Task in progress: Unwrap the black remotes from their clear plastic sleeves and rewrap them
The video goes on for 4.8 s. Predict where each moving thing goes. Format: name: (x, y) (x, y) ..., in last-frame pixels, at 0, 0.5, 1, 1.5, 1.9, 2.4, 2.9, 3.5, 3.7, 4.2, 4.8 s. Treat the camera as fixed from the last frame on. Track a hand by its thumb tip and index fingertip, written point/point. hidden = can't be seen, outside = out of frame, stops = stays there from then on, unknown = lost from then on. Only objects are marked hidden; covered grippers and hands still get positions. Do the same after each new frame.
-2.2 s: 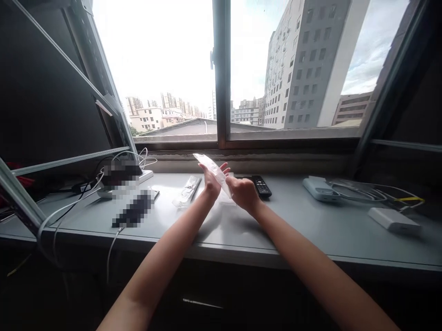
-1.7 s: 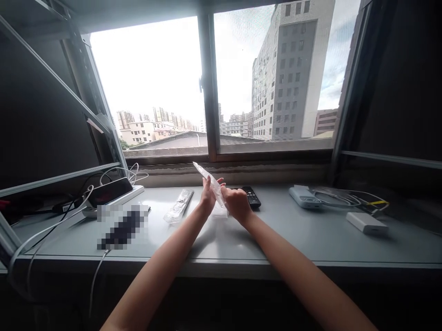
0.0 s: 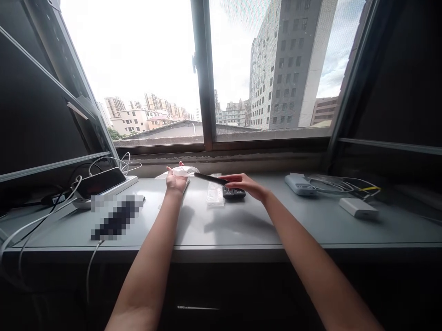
clear plastic sleeve: (177, 172) (184, 169) (194, 171) (185, 174) (204, 175) (205, 167) (214, 170) (213, 172) (211, 174) (200, 182) (191, 189)
black remote: (216, 180) (214, 179) (211, 180) (199, 182) (209, 180) (207, 172) (216, 172) (216, 175) (211, 176) (202, 183) (193, 189)
left hand: (168, 167)/(176, 161) (176, 162)/(187, 159) (201, 166)/(203, 168) (179, 169)/(193, 166) (203, 168)/(215, 170) (209, 166)/(218, 168) (220, 174)/(226, 178) (214, 169)/(220, 177) (212, 171)/(212, 175) unknown
right hand: (226, 186)/(219, 178) (220, 188)/(217, 178) (214, 191)/(220, 172) (210, 199)/(209, 177) (213, 189)/(212, 181) (215, 184)/(212, 179) (219, 184)/(218, 166) (222, 182)/(215, 173) (218, 183)/(213, 176) (220, 183)/(218, 187) (223, 184)/(224, 193)

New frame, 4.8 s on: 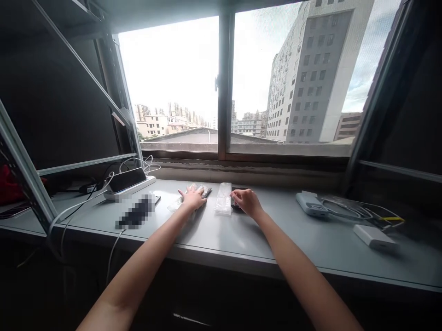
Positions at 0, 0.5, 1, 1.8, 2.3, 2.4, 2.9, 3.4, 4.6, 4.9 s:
clear plastic sleeve: (202, 194) (188, 189) (187, 191) (181, 196) stops
black remote: (204, 194) (190, 189) (188, 191) (183, 193) stops
clear plastic sleeve: (224, 198) (224, 198) (225, 196) (222, 176) (225, 176) (226, 175) (228, 179) (220, 178) (201, 175) (197, 178)
black remote: (246, 194) (246, 194) (246, 194) hidden hidden hidden hidden hidden (247, 187) (227, 188)
remote in clear plastic sleeve: (181, 199) (174, 194) stops
left hand: (207, 198)/(205, 188) (192, 191)/(188, 184) (194, 187)/(185, 183) (216, 167)/(230, 167) (218, 174)/(236, 177) (219, 173)/(237, 178) (223, 176)/(240, 180) (213, 172)/(222, 172) (195, 175)/(203, 168) (188, 178)/(199, 170)
right hand: (233, 193)/(233, 201) (232, 195)/(230, 197) (223, 209)/(222, 212) (231, 190)/(230, 194) (234, 197)/(229, 196) (234, 197)/(229, 196) (237, 195)/(227, 189) (231, 196)/(228, 186) (248, 192)/(248, 187) (234, 193)/(228, 185)

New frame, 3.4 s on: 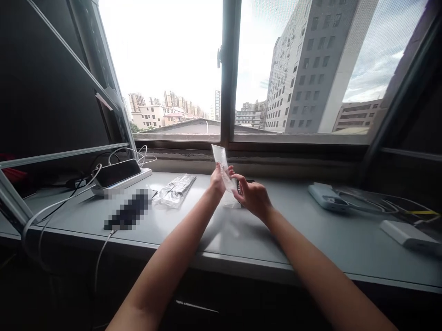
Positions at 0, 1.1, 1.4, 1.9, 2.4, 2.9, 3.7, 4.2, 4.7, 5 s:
clear plastic sleeve: (224, 169) (202, 167) (197, 170) (194, 171) (194, 169) (213, 166) (218, 170) (222, 171) (235, 170) (240, 175)
black remote: hidden (254, 180) (234, 181) (226, 189) (228, 183) (228, 179) (225, 178) (225, 175) (237, 175) (241, 178)
left hand: (215, 163)/(226, 163) (195, 167)/(204, 159) (187, 170)/(199, 161) (185, 171)/(197, 161) (185, 169)/(199, 159) (205, 164)/(222, 161) (208, 167)/(225, 165) (213, 168)/(229, 167) (230, 168)/(244, 169) (235, 170)/(249, 175)
right hand: (237, 190)/(234, 179) (256, 185)/(255, 179) (244, 187)/(235, 178) (239, 198)/(230, 190) (237, 194)/(231, 185) (232, 189)/(233, 175) (229, 193)/(230, 176) (232, 191)/(229, 181) (247, 183)/(240, 171) (249, 181)/(242, 172)

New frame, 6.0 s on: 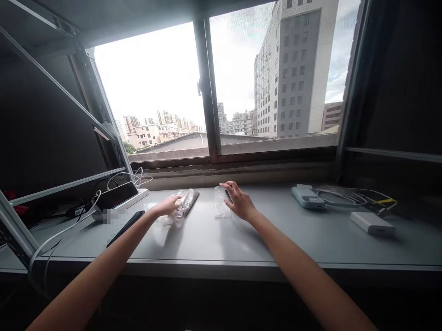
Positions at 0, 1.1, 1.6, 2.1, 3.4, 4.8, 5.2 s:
clear plastic sleeve: (222, 202) (216, 192) (205, 192) (208, 195) (213, 191) (178, 192) (178, 191)
black remote: (231, 197) (231, 197) hidden hidden hidden (217, 180) (209, 197)
left hand: (179, 205)/(184, 199) (209, 180)/(224, 186) (197, 183)/(213, 180) unknown
right hand: (228, 199)/(221, 186) (229, 196)/(231, 197) (220, 203)/(223, 205) (219, 206)/(218, 198) (232, 197)/(224, 191) (231, 188)/(225, 181) (224, 197)/(218, 196)

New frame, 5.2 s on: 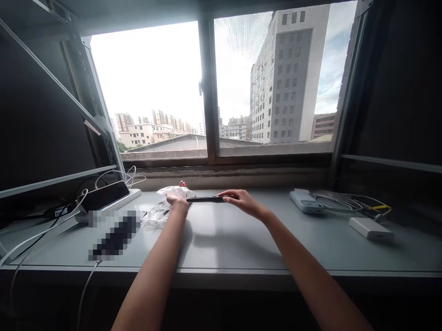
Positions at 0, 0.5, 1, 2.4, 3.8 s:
clear plastic sleeve: (175, 192) (175, 194) (185, 188) (220, 186) (227, 169)
black remote: (209, 200) (209, 197) (204, 200) (220, 191) (227, 168)
left hand: (168, 195)/(175, 181) (168, 192)/(179, 186) (182, 186)/(194, 182) (214, 181)/(226, 183) (231, 184)/(232, 181)
right hand: (224, 199)/(218, 198) (218, 201)/(214, 196) (211, 213)/(208, 199) (217, 202)/(221, 180) (233, 188)/(231, 175)

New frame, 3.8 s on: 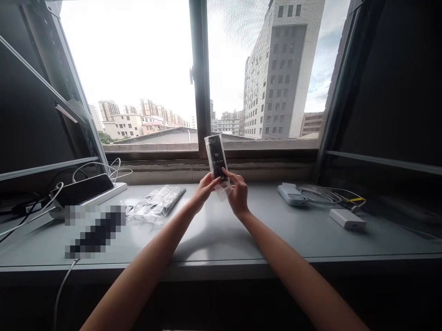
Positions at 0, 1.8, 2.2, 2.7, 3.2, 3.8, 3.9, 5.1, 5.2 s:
clear plastic sleeve: (218, 163) hidden (183, 200) (182, 203) (182, 203) (182, 203) (182, 203) (196, 205) (196, 207)
black remote: (218, 161) hidden (187, 195) (184, 200) (184, 200) (184, 200) (184, 200) (197, 198) (197, 199)
right hand: (223, 181)/(221, 169) (209, 212)/(202, 214) (211, 210)/(204, 212) (224, 196)/(217, 198) (225, 192)/(217, 193) (223, 195)/(215, 198) (224, 195)/(216, 198) (225, 197)/(220, 202) (224, 198)/(219, 203)

